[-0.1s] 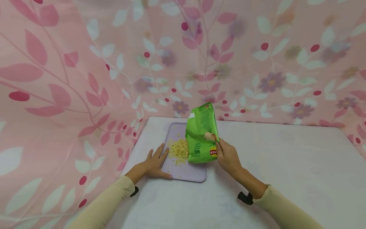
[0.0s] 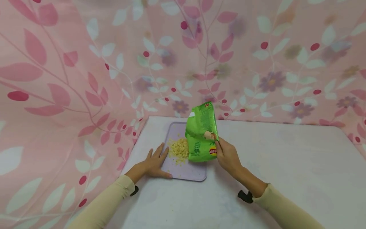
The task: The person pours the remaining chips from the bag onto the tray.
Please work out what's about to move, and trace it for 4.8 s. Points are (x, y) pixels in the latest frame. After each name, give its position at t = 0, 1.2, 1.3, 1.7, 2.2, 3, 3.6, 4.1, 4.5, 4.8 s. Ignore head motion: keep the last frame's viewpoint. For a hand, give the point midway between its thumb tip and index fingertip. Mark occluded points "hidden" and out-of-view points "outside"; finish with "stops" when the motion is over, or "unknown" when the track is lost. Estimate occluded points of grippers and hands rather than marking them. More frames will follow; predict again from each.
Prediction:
green chip bag: (202, 132) (197, 134) (198, 134) (202, 125) (199, 133) (200, 134) (200, 131) (200, 129) (200, 132) (197, 138)
right hand: (213, 141) (212, 138) (210, 140) (217, 134) (213, 140) (215, 139) (213, 139) (217, 135) (215, 137) (215, 141)

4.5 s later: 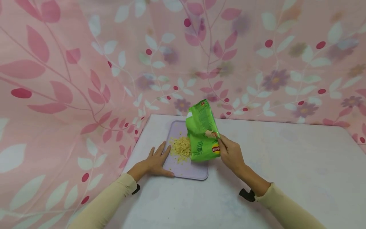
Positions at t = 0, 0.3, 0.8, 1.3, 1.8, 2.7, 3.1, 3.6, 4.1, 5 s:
green chip bag: (202, 131) (199, 137) (208, 116) (202, 135) (202, 138) (204, 133) (207, 133) (206, 135) (208, 139) hidden
left hand: (170, 160) (170, 161) (170, 160) (170, 160) (170, 161) (170, 161) (175, 153) (193, 154) (194, 147) unknown
right hand: (217, 136) (217, 140) (224, 130) (217, 139) (217, 141) (218, 142) (223, 143) (213, 140) (213, 141) unknown

